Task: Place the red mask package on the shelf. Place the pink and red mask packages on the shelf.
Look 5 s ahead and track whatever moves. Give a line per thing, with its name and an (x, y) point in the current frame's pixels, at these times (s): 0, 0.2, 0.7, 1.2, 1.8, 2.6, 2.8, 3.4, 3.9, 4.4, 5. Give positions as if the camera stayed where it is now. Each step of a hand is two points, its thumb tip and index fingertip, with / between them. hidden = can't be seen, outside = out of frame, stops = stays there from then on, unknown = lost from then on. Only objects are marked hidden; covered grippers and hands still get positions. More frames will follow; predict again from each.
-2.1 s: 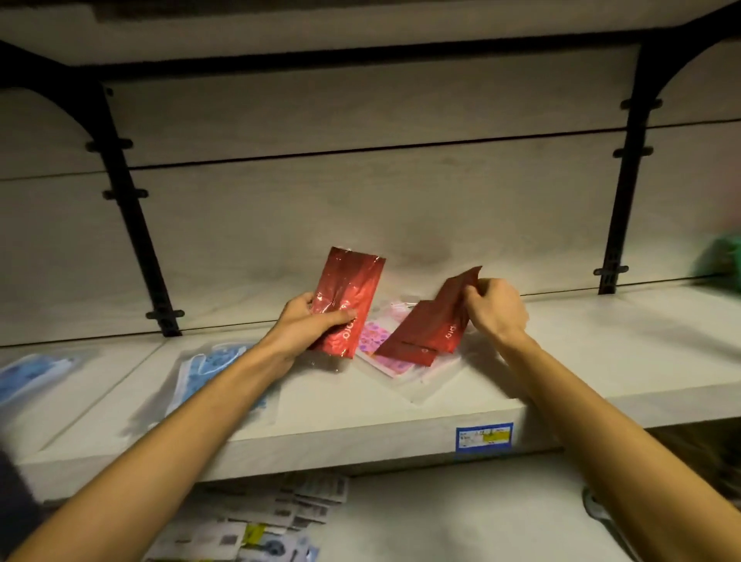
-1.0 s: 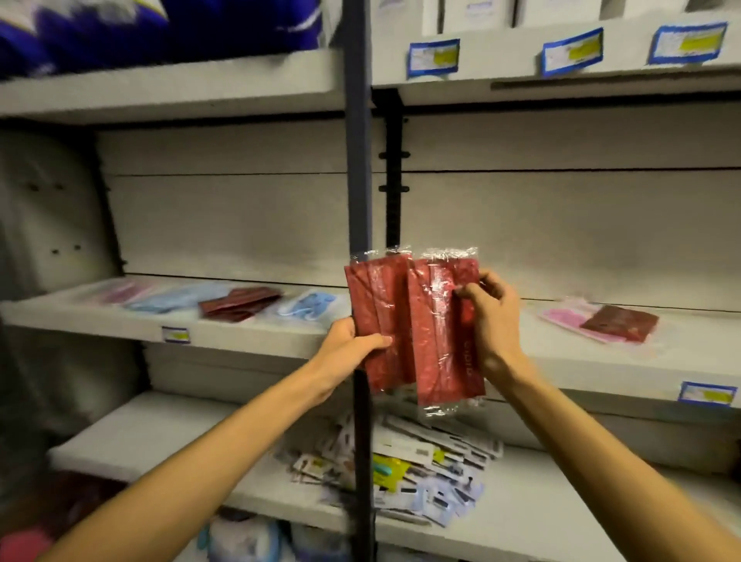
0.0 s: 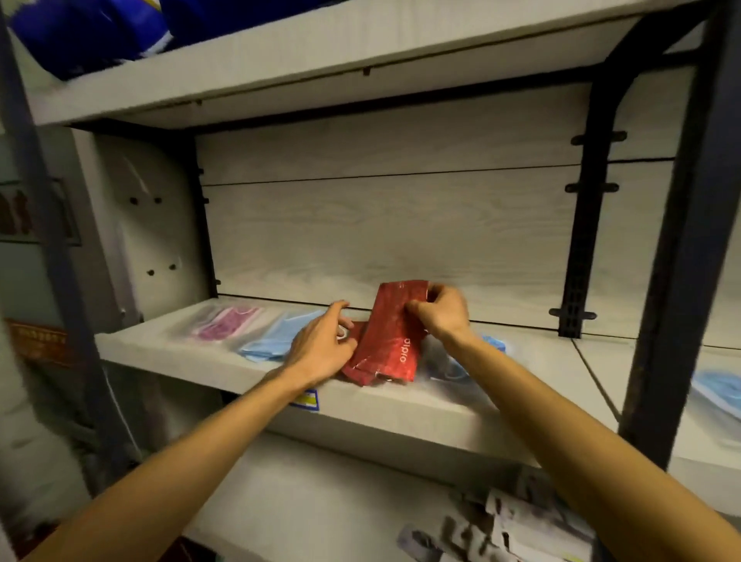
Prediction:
red mask package: (394, 330) (385, 341) (384, 343) (384, 343) (384, 343) hidden hidden hidden hidden hidden hidden
pink patterned mask package: outside outside outside outside outside outside outside outside outside outside (490, 483)
left hand: (352, 340)/(348, 304) (345, 333)/(353, 312) (371, 338)/(367, 313) (489, 455)/(485, 394) outside outside outside outside outside outside (456, 497)/(468, 504)
right hand: (409, 308)/(408, 303) (395, 320)/(405, 315) (400, 331)/(421, 301) (577, 461)/(584, 407) outside outside outside outside outside outside (689, 509)/(694, 465)

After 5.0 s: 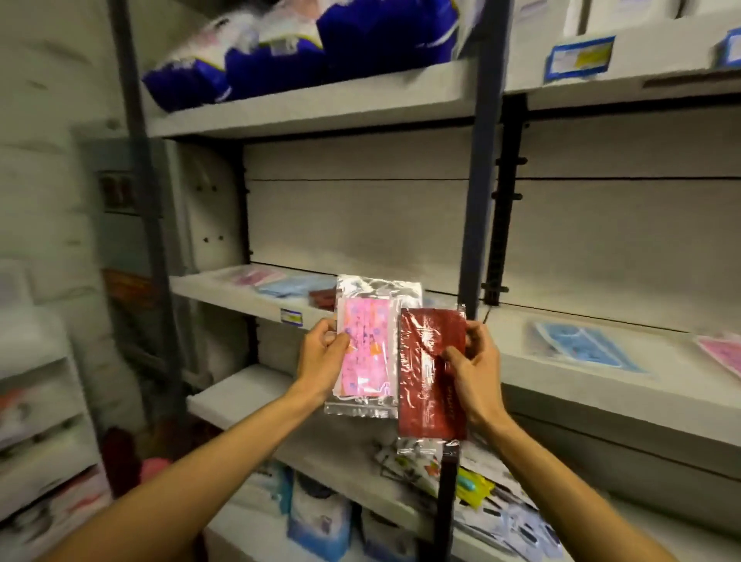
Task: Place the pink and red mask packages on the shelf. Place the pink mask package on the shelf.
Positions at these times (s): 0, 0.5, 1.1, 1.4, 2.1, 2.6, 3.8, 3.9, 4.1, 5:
red mask package: (431, 375) (321, 317) (293, 270) (297, 272) (357, 283) (359, 302) (351, 293) stops
pink patterned mask package: (369, 345) (242, 315) (235, 268) (242, 270) (242, 278) stops
bunch of pink patterned mask packages: (722, 352) (722, 352) (722, 352) (722, 352) (722, 352) (722, 352) (722, 352) (722, 352) (722, 352) outside
left hand: (344, 341)/(346, 341) (224, 310)/(226, 306) (221, 264)/(221, 259) (232, 268)/(227, 252) (323, 271)/(327, 268) (352, 293)/(354, 277) (541, 358)/(528, 354) (592, 359)/(577, 357) (679, 376)/(661, 364) outside/(696, 323)
right hand: (445, 347)/(450, 327) (325, 303)/(337, 284) (294, 258)/(304, 247) (295, 259)/(307, 250) (362, 271)/(370, 261) (361, 290)/(391, 275) (629, 394)/(630, 360) (695, 407)/(702, 375) outside outside

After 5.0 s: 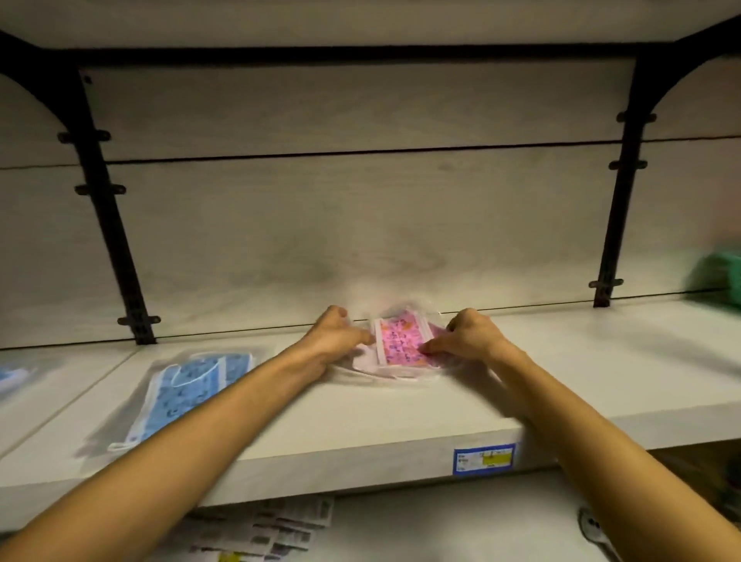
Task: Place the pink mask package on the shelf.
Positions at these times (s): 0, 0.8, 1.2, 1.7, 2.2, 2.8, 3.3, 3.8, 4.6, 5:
pink mask package with pale back: (365, 360) (380, 362) (370, 362) (367, 351) (376, 346) (308, 314) outside outside outside outside
bunch of pink patterned mask packages: (404, 341) (426, 312) (412, 351) (429, 326) (432, 284) (398, 305) (31, 387) outside outside outside
left hand: (374, 338)/(347, 315) (361, 343)/(371, 327) (359, 348)/(344, 322) (355, 345)/(344, 323) (351, 322)/(355, 319) (278, 335)/(289, 316) outside outside outside outside
right hand: (417, 348)/(443, 352) (446, 324)/(444, 331) (421, 353)/(449, 327) (441, 336)/(447, 333) (446, 294)/(443, 296) (419, 315)/(411, 319) (128, 383)/(101, 361) outside outside outside

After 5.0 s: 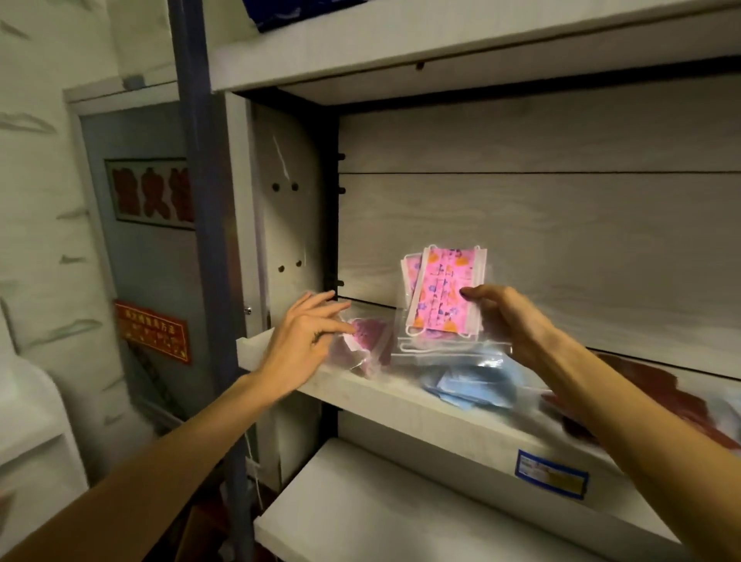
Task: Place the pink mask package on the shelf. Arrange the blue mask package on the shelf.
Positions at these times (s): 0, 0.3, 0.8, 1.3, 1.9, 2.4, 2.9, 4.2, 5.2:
pink mask package with pale back: (362, 338) (364, 313) hidden hidden hidden hidden hidden hidden hidden
bunch of pink patterned mask packages: (447, 293) (424, 277) (351, 312) (373, 342) (373, 342) hidden hidden hidden hidden
left hand: (328, 333)/(354, 324) (330, 320)/(362, 301) (341, 309)/(347, 298) (407, 323)/(409, 300) outside unknown
right hand: (463, 295)/(481, 309) (457, 283)/(464, 290) (379, 306)/(386, 317) (446, 314)/(470, 302) outside unknown

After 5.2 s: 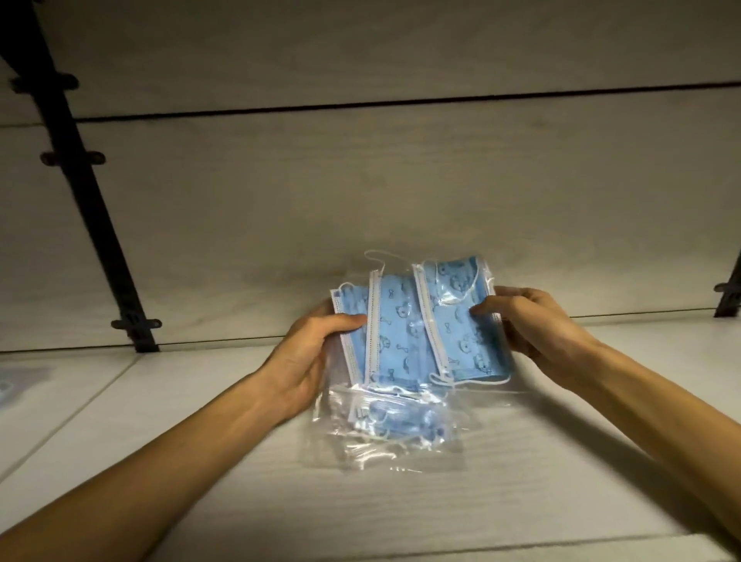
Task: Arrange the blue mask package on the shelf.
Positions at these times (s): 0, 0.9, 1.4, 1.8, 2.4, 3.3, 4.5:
stack of blue patterned mask packages: (417, 342) (426, 369) (433, 372) (427, 346) (438, 342) (439, 299) (500, 248)
left hand: (364, 330)/(371, 312) (384, 330)/(358, 311) (377, 344)/(354, 327) (340, 309)/(356, 305) (322, 289)/(356, 288) (361, 311)/(358, 286) (474, 279)/(466, 252)
right hand: (472, 311)/(460, 303) (448, 338)/(447, 348) (455, 335)/(461, 346) (474, 308)/(468, 319) (466, 307)/(467, 320) (504, 281)/(493, 278) (539, 278)/(526, 251)

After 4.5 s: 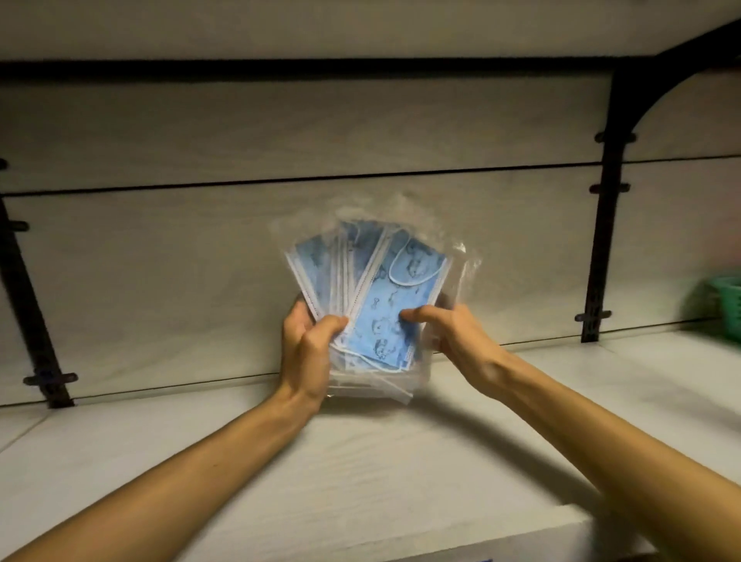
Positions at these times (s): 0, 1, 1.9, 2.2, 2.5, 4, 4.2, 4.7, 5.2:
stack of blue patterned mask packages: (373, 295) (417, 325) (431, 328) (455, 325) (455, 342) (453, 344) (456, 344) (483, 336) (569, 363)
left hand: (347, 322)/(346, 300) (408, 330)/(404, 308) (425, 343)/(419, 319) (414, 348)/(410, 331) (428, 364)/(419, 348) (432, 361)/(426, 351) (427, 358)/(423, 344) (462, 337)/(442, 317) (540, 370)/(537, 376)
right hand: (404, 319)/(401, 296) (469, 349)/(463, 333) (475, 344)/(459, 332) (500, 325)/(499, 310) (500, 334)/(501, 306) (498, 336)/(492, 323) (497, 331)/(500, 306) (515, 322)/(509, 306) (588, 360)/(587, 368)

